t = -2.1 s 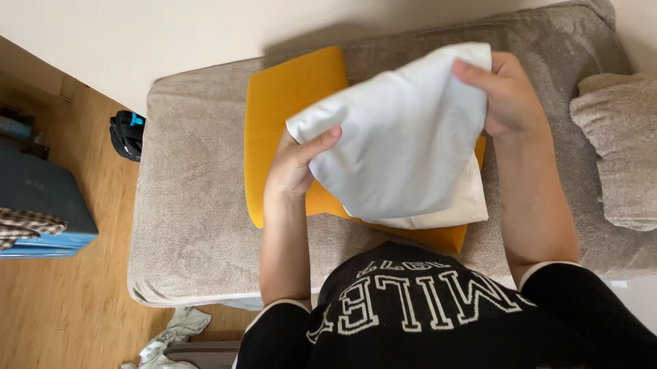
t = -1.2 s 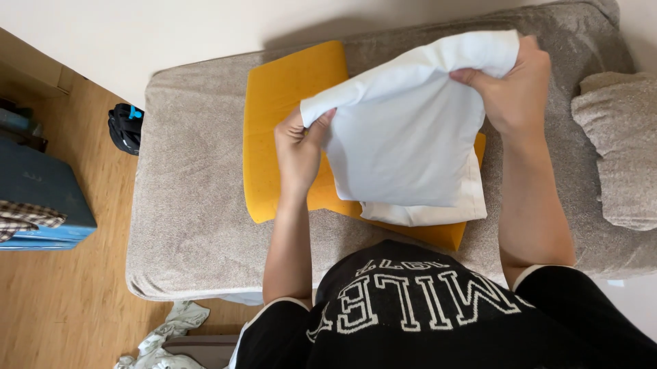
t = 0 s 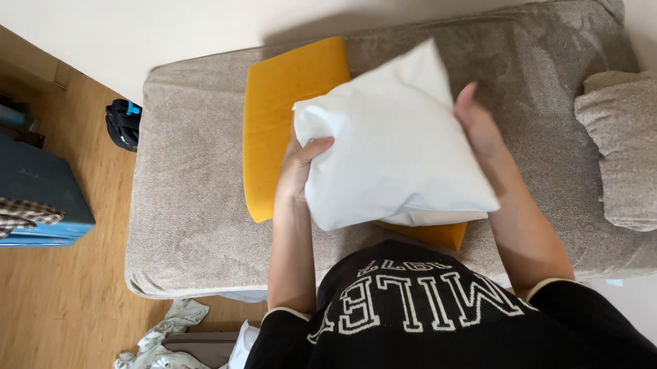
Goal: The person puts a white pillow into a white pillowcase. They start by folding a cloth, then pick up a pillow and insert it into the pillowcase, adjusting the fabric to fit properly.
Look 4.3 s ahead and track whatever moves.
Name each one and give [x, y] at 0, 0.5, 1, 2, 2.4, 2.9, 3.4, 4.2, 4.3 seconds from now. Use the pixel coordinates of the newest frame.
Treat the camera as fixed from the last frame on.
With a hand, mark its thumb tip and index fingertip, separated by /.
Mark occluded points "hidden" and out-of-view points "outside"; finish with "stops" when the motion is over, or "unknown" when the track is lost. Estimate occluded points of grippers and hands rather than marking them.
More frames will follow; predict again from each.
white folded cloth: [390, 144] [386, 137] [393, 147] [417, 143] [408, 136] [434, 169] [441, 165] [446, 167] [446, 167]
left hand: [334, 141]/[309, 109] [325, 131]/[296, 110] [339, 149]/[334, 138] [333, 145]/[315, 118] [311, 133]/[294, 110] [366, 168]/[360, 151] [401, 181]/[387, 145] [390, 228]/[386, 219] [366, 252]/[365, 239]
right hand: [471, 96]/[439, 97] [423, 145]/[427, 101] [422, 136]/[426, 106] [456, 108]/[460, 86] [466, 107]/[466, 92] [470, 173]/[467, 165] [484, 196]/[483, 177] [466, 175]/[462, 157] [435, 189]/[427, 173]

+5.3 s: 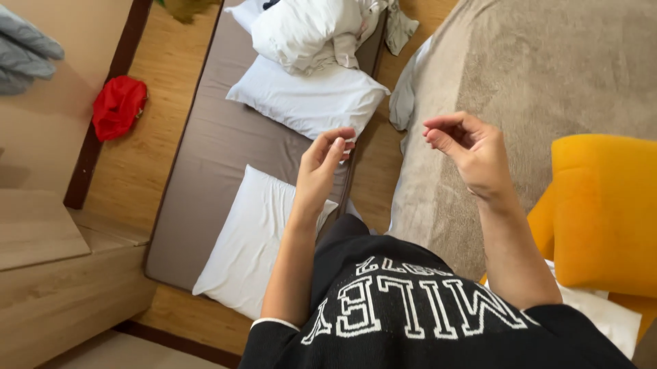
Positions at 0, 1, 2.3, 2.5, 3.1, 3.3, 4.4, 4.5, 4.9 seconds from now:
white pillow: [255, 241] [255, 241] [255, 241] outside outside outside outside outside outside
white pillowcase: [255, 241] [255, 241] [255, 241] outside outside outside outside outside outside
left hand: [341, 139]/[350, 130] [212, 313]/[214, 308] [303, 339]/[302, 357] [296, 337]/[294, 355] [278, 334]/[274, 339] [271, 339]/[268, 342] outside outside outside
right hand: [428, 135]/[429, 125] [224, 284]/[217, 274] [291, 333]/[281, 344] [292, 325]/[282, 337] [269, 330]/[261, 340] [263, 335]/[254, 345] [243, 367]/outside outside outside

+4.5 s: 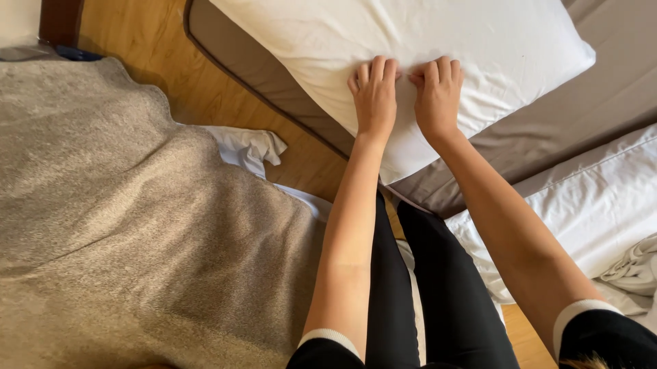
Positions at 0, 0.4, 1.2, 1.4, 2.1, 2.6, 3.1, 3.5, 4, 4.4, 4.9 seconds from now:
white pillow: [416, 41] [484, 19] [484, 19] [484, 19] [484, 19] [484, 19] outside outside [485, 160] [438, 186] [599, 257]
white pillowcase: [416, 41] [484, 19] [484, 19] [484, 19] [484, 19] [484, 19] outside outside [485, 160] [438, 186] [599, 257]
white bed sheet: [249, 147] [249, 147] [249, 147] [249, 147] [337, 63] stops
left hand: [393, 69]/[395, 74] [360, 97]/[339, 87] [358, 112]/[336, 110] [353, 107]/[336, 109] [356, 112]/[345, 106] [451, 70]/[436, 55] [506, 91]/[502, 81] [534, 114]/[550, 54] [457, 174]/[450, 173] [497, 303]/[491, 299] [505, 347]/[501, 360]
right hand: [424, 70]/[423, 75] [390, 91]/[398, 86] [375, 88]/[368, 80] [359, 83]/[352, 83] [370, 99]/[365, 98] [524, 42]/outside [651, 5]/outside [580, 125]/[586, 133] [475, 215]/[477, 221] [562, 243]/[584, 229] [565, 247]/[566, 219]

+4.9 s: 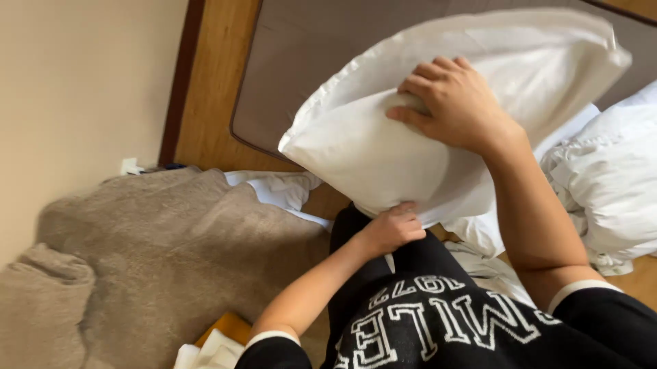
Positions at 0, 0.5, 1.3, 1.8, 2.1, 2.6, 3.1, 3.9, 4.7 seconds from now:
white pillow: [431, 118] [340, 151] [451, 38] [410, 68] [409, 78] [472, 104] [508, 279] outside outside
white pillowcase: [431, 118] [340, 151] [451, 38] [410, 68] [409, 78] [472, 104] [508, 279] outside outside
left hand: [418, 220]/[416, 231] [357, 152]/[355, 152] [461, 65]/[462, 44] [421, 71]/[414, 61] [423, 66]/[415, 61] [448, 128]/[435, 99] [458, 279]/[467, 236] outside outside
right hand: [388, 113]/[401, 92] [368, 157]/[362, 138] [441, 75]/[435, 81] [426, 105]/[424, 106] [426, 95]/[422, 100] [399, 135]/[424, 135] [373, 235]/[425, 284] outside outside

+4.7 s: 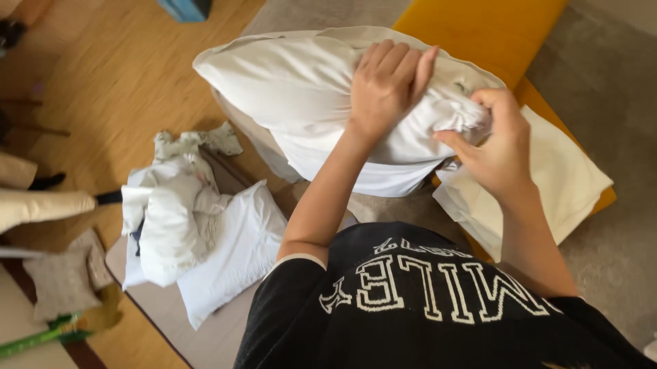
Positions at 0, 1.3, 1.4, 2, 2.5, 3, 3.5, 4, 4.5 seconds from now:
white pillow: [344, 97] [358, 87] [365, 92] [365, 94] [365, 106] [399, 85] [387, 77] [400, 73] [415, 78]
white pillowcase: [328, 123] [328, 111] [376, 137] [360, 147] [350, 153] [396, 134] [361, 159] [392, 143] [406, 140]
left hand: [437, 56]/[416, 79] [412, 114]/[421, 90] [387, 115]/[387, 58] [339, 88]/[325, 82] [266, 130]/[236, 116] [327, 116]/[302, 115] [298, 150]/[308, 110] [350, 119]/[349, 102] [318, 102]/[306, 106]
right hand: [438, 137]/[474, 106] [416, 117]/[424, 93] [420, 120]/[423, 99] [354, 92]/[362, 55] [351, 84]/[355, 72] [294, 118]/[274, 106] [348, 98]/[350, 92] [328, 141]/[347, 115] [332, 142]/[352, 117]

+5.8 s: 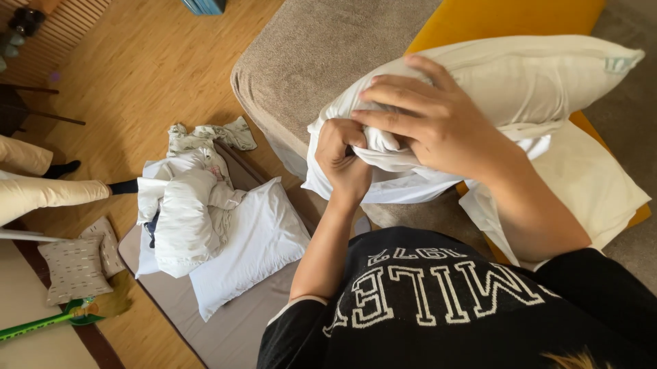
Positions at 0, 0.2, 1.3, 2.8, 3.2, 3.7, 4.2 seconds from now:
white pillow: [477, 92] [467, 87] [441, 92] [343, 103] [349, 104] [395, 75] [376, 41]
white pillowcase: [421, 164] [412, 165] [401, 165] [336, 161] [348, 168] [379, 167] [375, 164]
left hand: [372, 128]/[364, 150] [346, 147]/[371, 146] [339, 139]/[315, 91] [412, 145]/[406, 140] [417, 151]/[412, 147] [426, 152]/[425, 151] [425, 157]/[392, 101]
right hand: [377, 120]/[359, 111] [369, 103]/[376, 102] [421, 118]/[445, 82] [415, 136]/[431, 125] [431, 113]/[446, 118] [477, 133]/[475, 147] [432, 89]/[434, 105]

